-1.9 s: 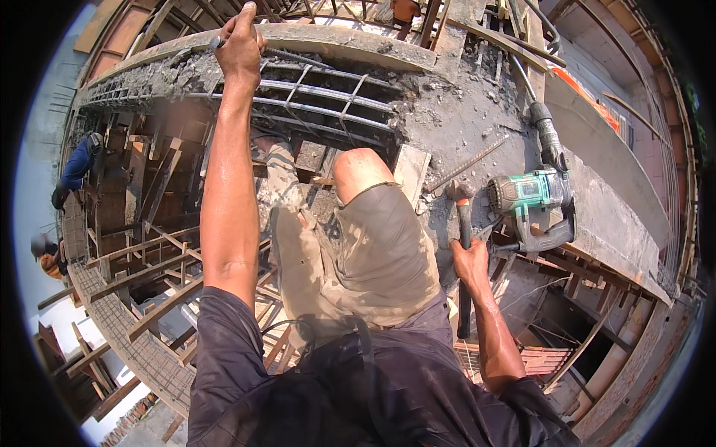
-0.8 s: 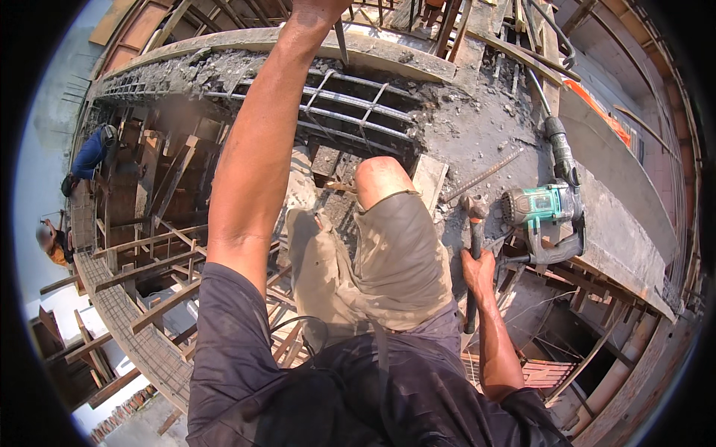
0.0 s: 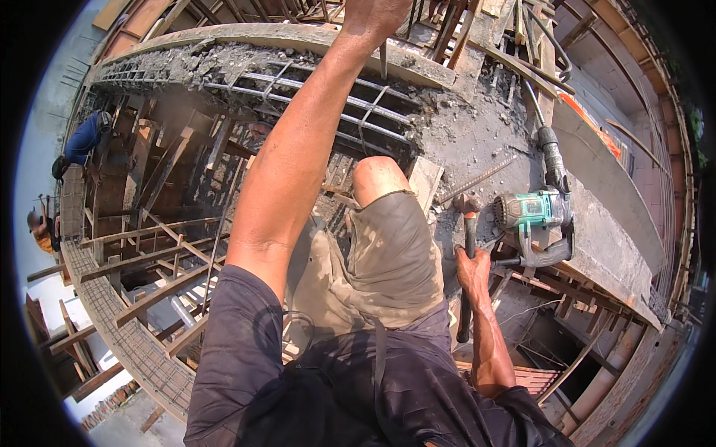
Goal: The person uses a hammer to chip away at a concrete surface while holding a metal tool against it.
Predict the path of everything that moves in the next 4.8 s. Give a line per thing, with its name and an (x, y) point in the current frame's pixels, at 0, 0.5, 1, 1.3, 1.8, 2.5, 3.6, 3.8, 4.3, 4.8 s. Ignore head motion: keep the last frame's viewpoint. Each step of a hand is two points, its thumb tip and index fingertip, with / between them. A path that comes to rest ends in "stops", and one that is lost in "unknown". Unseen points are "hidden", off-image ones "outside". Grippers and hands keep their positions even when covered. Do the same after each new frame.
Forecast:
hammer with black and orange handle: (470, 248) (520, 63) (527, 55) (506, 116) (481, 237) (469, 255) (471, 247) (469, 250) (469, 248) (485, 260)
steel hand chisel: (384, 49) (396, 51) (395, 58) (392, 41) (392, 47) (467, 155) (408, 176) (412, 178) (392, 182) (402, 159)
left hand: outside outside outside outside outside (537, 191)/(507, 193) (433, 225)/(429, 215) (420, 230)/(431, 211) (398, 217)/(404, 193) (401, 160)/(417, 161)
right hand: (459, 248)/(465, 260) (481, 61)/(502, 92) (480, 46)/(489, 71) (480, 123)/(492, 145) (466, 239)/(475, 250) (458, 253)/(462, 264) (459, 249)/(463, 256) (459, 249)/(463, 259) (458, 249)/(462, 257) (471, 257)/(475, 272)

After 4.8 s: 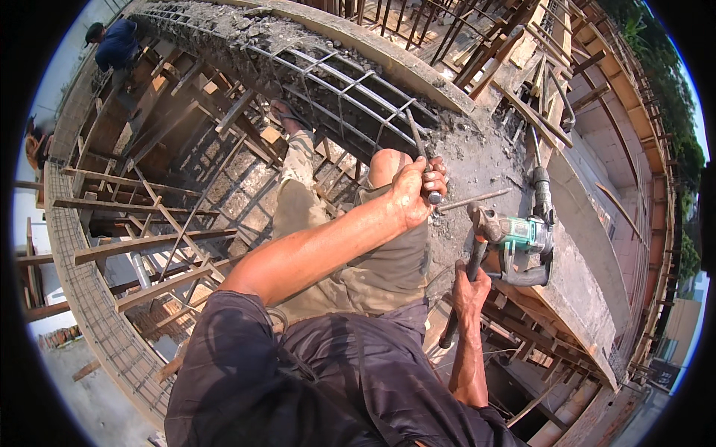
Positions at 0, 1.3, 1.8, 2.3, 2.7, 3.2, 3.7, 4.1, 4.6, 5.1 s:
hammer with black and orange handle: (472, 268) (502, 311) (499, 282) (477, 238) (528, 316) (519, 305) (489, 263) (497, 272) (496, 279) (488, 294)
steel hand chisel: (423, 156) (440, 161) (445, 159) (443, 157) (441, 156) (444, 156) (439, 155) (434, 156) (449, 162) (440, 163)
left hand: (421, 157)/(436, 161) (429, 141)/(445, 148) (434, 137)/(449, 145) (432, 137)/(448, 144) (432, 137)/(448, 147) (438, 137)/(452, 145) (440, 139)/(448, 148) (441, 139)/(445, 146) (473, 180)/(457, 182) (453, 167)/(457, 176)
right hand: (460, 263)/(460, 279) (470, 264)/(470, 285) (471, 256)/(470, 277) (462, 244)/(463, 265) (487, 260)/(477, 276) (476, 258)/(475, 279) (466, 243)/(468, 262) (471, 250)/(472, 271) (477, 281)/(476, 295) (467, 295)/(468, 309)

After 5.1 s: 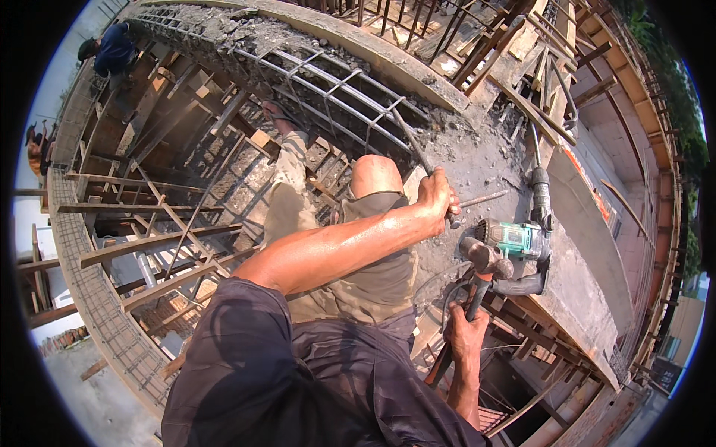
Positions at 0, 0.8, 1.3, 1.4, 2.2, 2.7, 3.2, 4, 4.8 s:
hammer with black and orange handle: (474, 304) (462, 302) (495, 323) (489, 319) (503, 301) (532, 320) (518, 314) (466, 243) (537, 288)
steel hand chisel: (426, 165) (422, 164) (422, 156) (423, 154) (438, 162) (443, 153) (441, 155) (439, 142) (439, 148)
left hand: (440, 169)/(445, 179) (427, 158)/(437, 170) (425, 151)/(429, 158) (425, 150)/(431, 157) (422, 138)/(432, 145) (423, 130)/(435, 139) (425, 131)/(436, 141) (424, 125)/(437, 135) (429, 130)/(440, 138)
right hand: (453, 305)/(454, 319) (442, 306)/(441, 320) (469, 298)/(469, 322) (458, 289)/(460, 310) (466, 277)/(467, 304) (499, 283)/(497, 313) (478, 289)/(471, 312) (446, 245)/(450, 265) (495, 257)/(490, 284)

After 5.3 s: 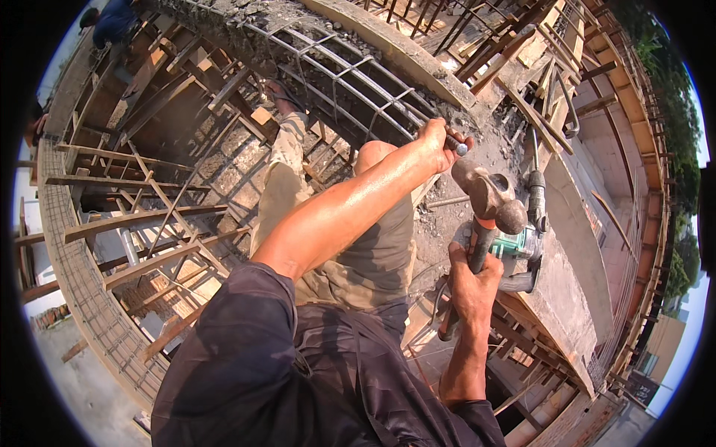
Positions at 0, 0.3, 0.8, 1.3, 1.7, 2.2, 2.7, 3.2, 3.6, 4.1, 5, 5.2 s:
hammer with black and orange handle: (479, 248) (472, 229) (494, 257) (497, 292) (501, 269) (516, 262) (479, 244) (484, 265) (538, 258) (569, 258) (517, 212) (604, 241)
steel hand chisel: (449, 139) (455, 131) (471, 140) (444, 141) (441, 143) (452, 134) (460, 122) (458, 142) (455, 125) (460, 112) (456, 110) (464, 115)
left hand: (441, 118)/(451, 128) (443, 113)/(457, 124) (466, 126)/(470, 130) (431, 118)/(436, 129) (427, 117)/(435, 128) (435, 114)/(443, 123) (449, 106)/(466, 116) (442, 120)/(457, 132) (437, 106)/(449, 112) (443, 101)/(453, 103) (434, 95)/(448, 101) (445, 99)/(459, 105)
right hand: (467, 248)/(466, 272) (461, 232)/(462, 251) (469, 253)/(471, 270) (468, 267)/(466, 288) (472, 252)/(465, 268) (486, 241)/(489, 270) (458, 243)/(460, 262) (460, 261)/(467, 278) (502, 223)/(500, 247) (582, 216)/(565, 252) (496, 198)/(504, 229) (648, 216)/(621, 253)

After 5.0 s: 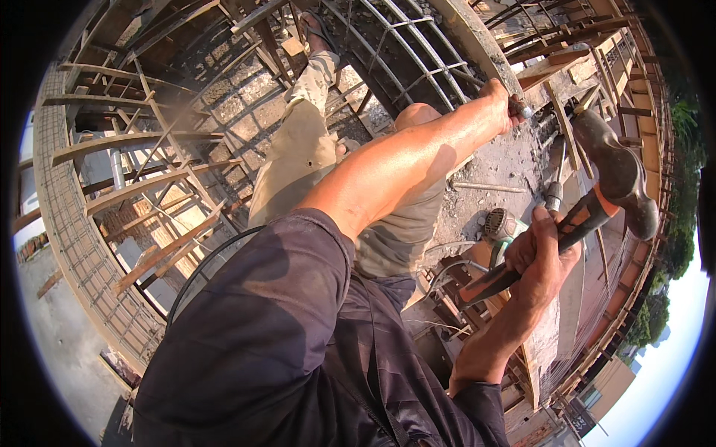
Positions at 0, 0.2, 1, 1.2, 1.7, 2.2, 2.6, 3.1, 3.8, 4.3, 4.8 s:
hammer with black and orange handle: (565, 232) (626, 288) (479, 200) (506, 223) (473, 267) (441, 265) (429, 267) (432, 264) (433, 267) (430, 268) (538, 230)
steel hand chisel: (509, 102) (516, 109) (490, 93) (494, 96) (506, 88) (498, 112) (519, 109) (535, 47) (548, 17) (501, 23) (505, 39)
left hand: (491, 79)/(504, 90) (501, 87)/(514, 97) (484, 75)/(500, 91) (493, 79)/(502, 95) (514, 74)/(517, 75) (496, 109)/(524, 112) (516, 124)/(528, 121) (546, 42)/(549, 33) outside (517, 22)/(525, 17) (510, 48)/(514, 43)
right hand: (551, 212)/(548, 244) (664, 283)/(635, 303) (472, 198)/(475, 216) (485, 216)/(486, 235) (458, 254)/(460, 269) (430, 257)/(432, 269) (417, 263)/(417, 274) (425, 256)/(425, 267) (425, 261)/(427, 256) (421, 265)/(419, 269) (522, 233)/(518, 238)

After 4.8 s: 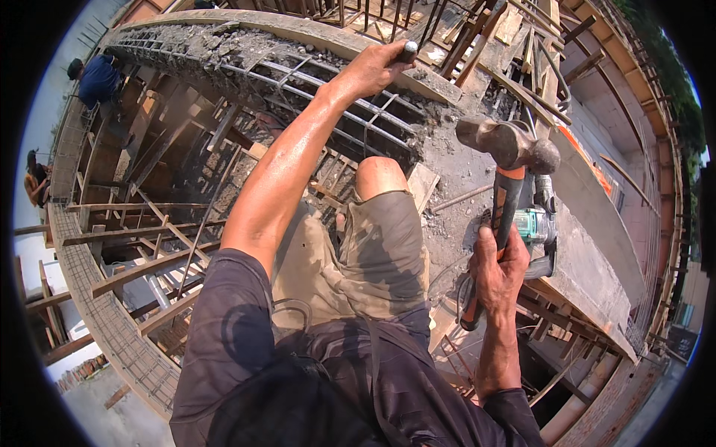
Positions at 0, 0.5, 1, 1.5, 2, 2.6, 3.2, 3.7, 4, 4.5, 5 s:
hammer with black and orange handle: (501, 218) (459, 134) (447, 133) (476, 72) (603, 33) (607, 100) (475, 198) (463, 293) (456, 294) stops
steel hand chisel: (398, 60) (395, 66) (403, 49) (390, 49) (408, 51) (397, 54) (394, 82) (336, 61) (402, 90) (427, 65) (383, 23)
left hand: (407, 66)/(409, 58) (401, 66)/(405, 59) (406, 64)/(412, 42) (406, 61)/(411, 46) (405, 59)/(406, 46) (397, 63)/(401, 54) (422, 83)/(406, 87) (333, 13)/(332, 33) (412, 63)/(394, 85) (453, 49)/(427, 75) outside
right hand: (485, 230)/(487, 235) (435, 128)/(449, 146) (428, 135)/(445, 153) (451, 89)/(468, 109) unknown

